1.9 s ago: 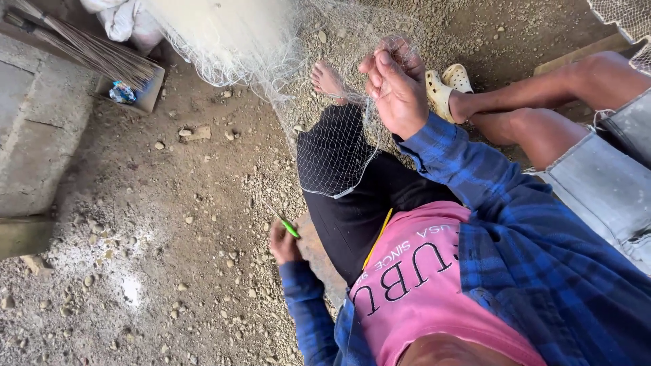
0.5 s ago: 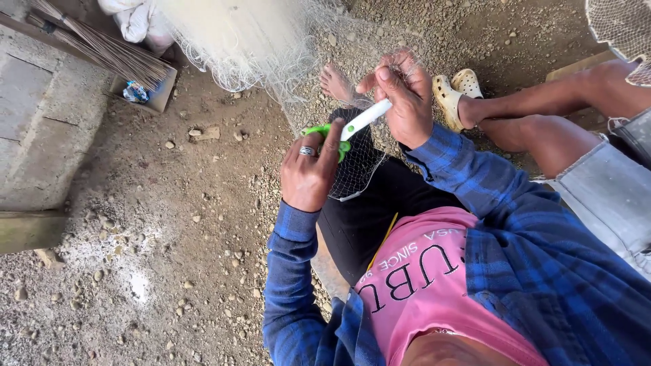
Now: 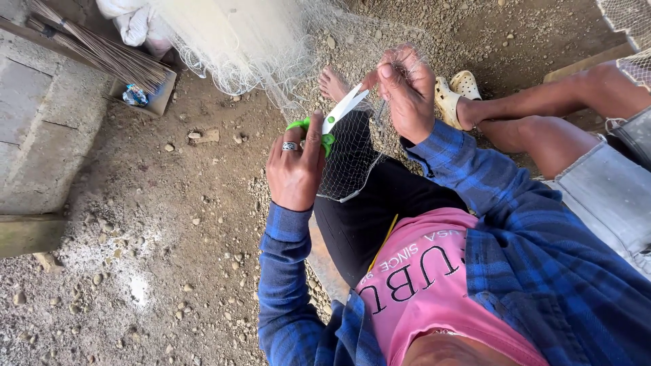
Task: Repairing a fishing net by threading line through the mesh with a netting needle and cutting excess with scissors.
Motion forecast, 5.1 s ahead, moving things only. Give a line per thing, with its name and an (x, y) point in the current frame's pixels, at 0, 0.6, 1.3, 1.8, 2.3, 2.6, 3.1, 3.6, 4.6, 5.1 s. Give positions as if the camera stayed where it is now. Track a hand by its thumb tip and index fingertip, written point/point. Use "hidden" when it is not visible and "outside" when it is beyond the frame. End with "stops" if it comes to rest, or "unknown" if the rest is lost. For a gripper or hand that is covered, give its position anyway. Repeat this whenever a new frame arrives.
green-handled scissors: (329, 122) (326, 122) (329, 124) (340, 124) (343, 121) (333, 124) (334, 123) (334, 124) (329, 112) (329, 112)
left hand: (328, 136)/(318, 113) (317, 135)/(312, 114) (326, 140)/(319, 117) (332, 145)/(331, 119) (342, 135)/(334, 112) (329, 140)/(322, 117) (328, 139)/(323, 116) (333, 138)/(323, 117) (322, 125)/(319, 100) (319, 124)/(318, 103)

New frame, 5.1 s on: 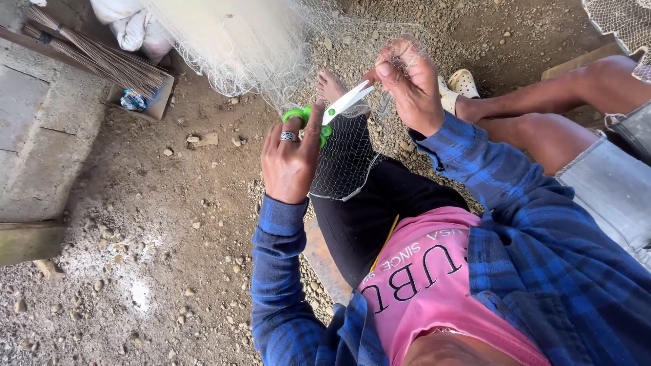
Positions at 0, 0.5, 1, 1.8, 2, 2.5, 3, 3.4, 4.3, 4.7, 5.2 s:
green-handled scissors: (329, 114) (322, 117) (334, 119) (335, 123) (298, 142) hidden hidden hidden (336, 271) stops
yellow netting needle: (386, 242) (386, 242) (386, 242) (386, 242) (386, 242) (386, 242) (386, 242) (386, 242) (397, 231) (385, 245) (342, 130)
white fishing net: (346, 97) (349, 98) (350, 99) (346, 102) (342, 102) (336, 107) (335, 115) (331, 131) (337, 120) (337, 121) (343, 105)
left hand: (318, 126)/(317, 106) (315, 133)/(311, 110) (327, 137)/(320, 115) (326, 145)/(324, 121) (301, 155)/(287, 138) (333, 264)/(326, 251) (356, 198)/(342, 177) (336, 218)/(334, 215) (394, 232)/(391, 237) (394, 234)/(394, 235) (343, 136)/(338, 113)
right hand: (382, 66)/(380, 67) (383, 65)/(382, 68) (379, 73)/(378, 77) (378, 72)/(374, 72) (382, 60)/(380, 67) (387, 51)/(387, 57) (379, 55)/(384, 55) (363, 84)/(343, 89) (386, 53)/(381, 57) (369, 77)/(367, 54) (389, 54)/(395, 57)

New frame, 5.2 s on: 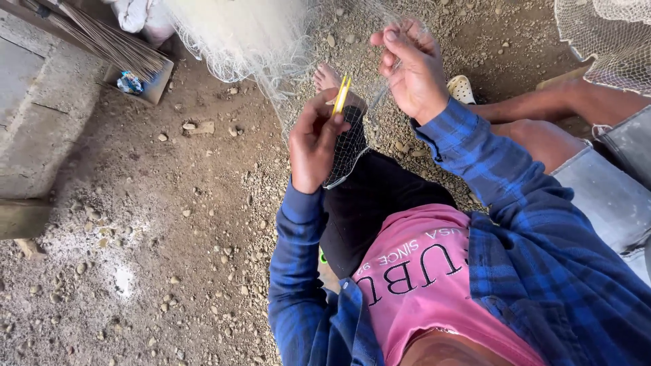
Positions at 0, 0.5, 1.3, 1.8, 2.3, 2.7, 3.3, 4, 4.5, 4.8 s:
yellow netting needle: (338, 107) (327, 105) (346, 52) (389, 41) (469, 111) (484, 128) (500, 165) (503, 194) (514, 220) (516, 223)
white fishing net: (341, 86) (349, 74) (352, 67) (345, 63) (342, 77) (339, 81) (339, 86) (337, 93) stops
left hand: (338, 117)/(335, 92) (312, 112)/(321, 82) (324, 76)/(333, 52) (375, 58)/(378, 32) (469, 118)/(489, 117) (487, 139)/(503, 137) (505, 174)/(521, 171) (506, 195)/(523, 197) (503, 223)/(531, 216) (507, 226)/(534, 220)
right hand: (388, 38)/(394, 41) (400, 26)/(400, 26) (402, 23)/(401, 29) (382, 47)/(385, 44) (393, 37)/(390, 32) (391, 39)/(389, 36) (390, 48)/(388, 46) (376, 69)/(394, 67) (375, 67)/(374, 46) (375, 66)/(373, 43)

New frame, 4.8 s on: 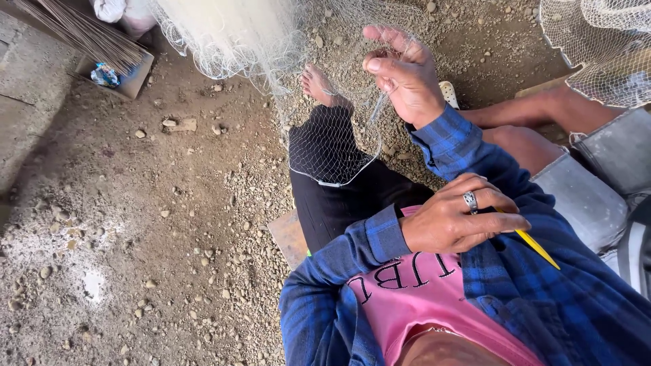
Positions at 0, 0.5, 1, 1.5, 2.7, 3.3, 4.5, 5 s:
yellow netting needle: (512, 226) (511, 223) (472, 180) (330, 106) (294, 102) (181, 135) (285, 88) (346, 131)
left hand: (501, 229)/(527, 223) (492, 227)/(523, 220) (439, 196)/(462, 184) (322, 119)/(324, 101) (286, 109)/(292, 95) (165, 140)/(167, 120) (318, 83)/(324, 73) (374, 138)/(380, 131)
right hand: (371, 65)/(370, 42) (368, 67)/(366, 41) (369, 70)/(360, 34) (361, 78)/(345, 36) (334, 87)/(326, 23) (349, 82)/(324, 38) (351, 74)/(331, 30) (345, 89)/(325, 41)

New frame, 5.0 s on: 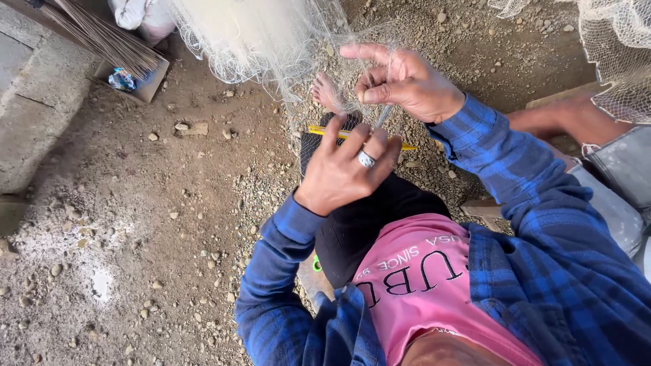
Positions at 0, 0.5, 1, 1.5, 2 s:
yellow netting needle: (362, 139) (345, 126) (354, 120) (300, 134) (292, 131)
white fishing net: (344, 94) (340, 107) stops
left hand: (391, 146)/(397, 140) (364, 143)/(357, 142) (357, 118)/(362, 112) (303, 136)/(295, 120) (286, 130)/(291, 119)
right hand: (362, 98)/(343, 52) (362, 103)/(335, 67) (368, 94)/(338, 64) (374, 84)/(347, 51) (374, 85)/(348, 48)

